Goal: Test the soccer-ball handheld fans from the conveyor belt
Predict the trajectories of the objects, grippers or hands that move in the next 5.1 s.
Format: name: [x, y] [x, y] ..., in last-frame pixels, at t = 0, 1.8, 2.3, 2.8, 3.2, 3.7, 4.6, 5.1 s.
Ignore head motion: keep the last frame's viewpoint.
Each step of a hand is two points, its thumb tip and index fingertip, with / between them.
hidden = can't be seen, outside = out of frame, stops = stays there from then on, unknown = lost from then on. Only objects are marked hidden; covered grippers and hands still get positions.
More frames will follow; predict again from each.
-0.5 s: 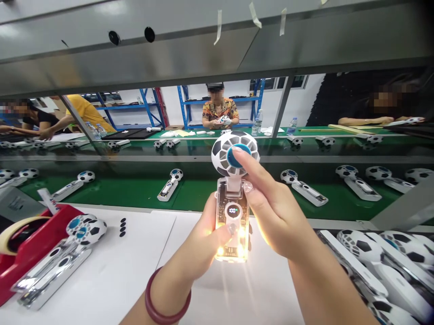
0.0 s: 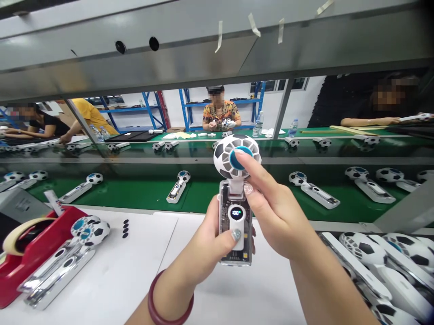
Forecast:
soccer-ball handheld fan: [236, 199] hidden hidden [253, 183] [321, 188] stops
soccer-ball handheld fan: [178, 186] [178, 186] [178, 186] [178, 186] [224, 185] [238, 204] [237, 210] [236, 211]

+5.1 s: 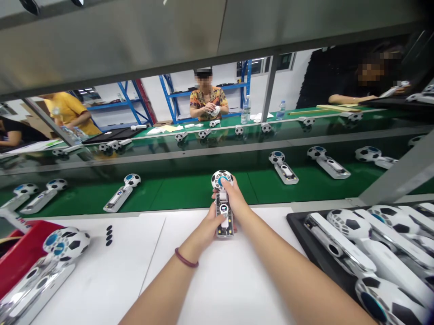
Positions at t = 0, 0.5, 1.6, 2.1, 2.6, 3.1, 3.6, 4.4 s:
soccer-ball handheld fan: [223, 203] [222, 204] [223, 195] [245, 172] [270, 146] [276, 170] stops
soccer-ball handheld fan: [123, 193] [123, 193] [123, 193] [123, 193] [156, 190] [183, 182] [209, 194] [211, 195]
left hand: [230, 213]/[223, 199] [229, 217]/[223, 200] [221, 212]/[223, 200] [218, 205]/[224, 204] [159, 193]/[155, 190] [190, 185]/[194, 189] [217, 196]/[217, 198] [221, 200]/[219, 193]
right hand: [221, 178]/[223, 176] [216, 190]/[214, 187] [220, 186]/[220, 187] unknown

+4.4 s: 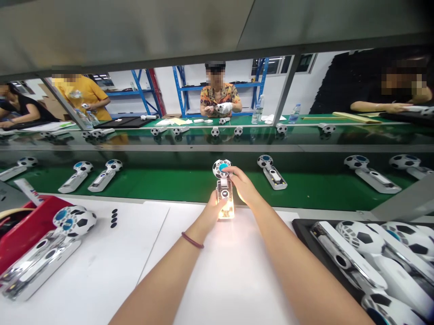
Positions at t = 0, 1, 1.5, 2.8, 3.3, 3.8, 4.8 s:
soccer-ball handheld fan: [224, 189] [228, 192] [229, 192] hidden [248, 167] stops
soccer-ball handheld fan: [105, 175] [105, 175] [105, 175] [105, 175] [105, 175] [158, 175] [230, 207]
left hand: [228, 196]/[225, 189] [232, 207]/[228, 187] [232, 207]/[229, 188] [216, 191]/[218, 195] [197, 187]/[199, 182] [168, 179]/[162, 179] [230, 209]/[225, 201]
right hand: [230, 175]/[222, 171] [223, 184]/[217, 182] [224, 184]/[220, 185] unknown

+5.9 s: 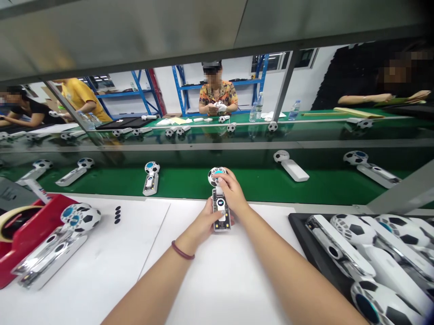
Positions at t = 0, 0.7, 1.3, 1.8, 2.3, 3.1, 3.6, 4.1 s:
soccer-ball handheld fan: [220, 199] [222, 200] [222, 197] [241, 178] [273, 144] [244, 167] stops
soccer-ball handheld fan: [151, 178] [151, 178] [151, 178] [151, 178] [178, 179] [206, 195] [204, 200] [206, 201]
left hand: [226, 209]/[222, 198] [228, 213]/[223, 198] [224, 208]/[220, 194] [197, 194]/[200, 188] [190, 186]/[184, 185] [219, 203]/[215, 196] [223, 210]/[218, 197] [223, 211]/[219, 197]
right hand: [220, 179]/[212, 177] [215, 191]/[207, 190] [216, 187]/[213, 190] unknown

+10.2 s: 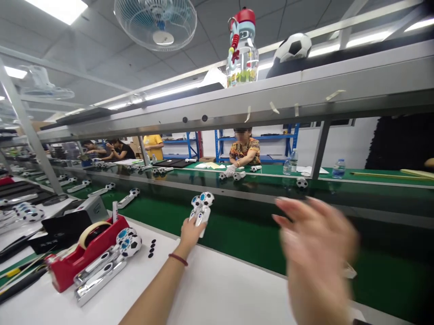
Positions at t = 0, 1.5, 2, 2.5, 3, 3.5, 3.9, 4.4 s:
soccer-ball handheld fan: [204, 212] [255, 248] [255, 245] [253, 245] stops
soccer-ball handheld fan: [195, 209] [226, 241] [226, 247] [228, 249] stops
left hand: [204, 222]/[199, 220] [232, 250]/[220, 225] [231, 253]/[229, 246] [235, 260]/[231, 245] [235, 260]/[232, 245] [235, 261]/[232, 243] [235, 261]/[231, 244] [237, 265]/[231, 244]
right hand: [260, 228]/[285, 202] [246, 238]/[259, 223] [247, 245]/[253, 242] [248, 253]/[252, 239] [246, 252]/[250, 240] [246, 252]/[250, 239] [246, 252]/[251, 239] [245, 257]/[250, 239]

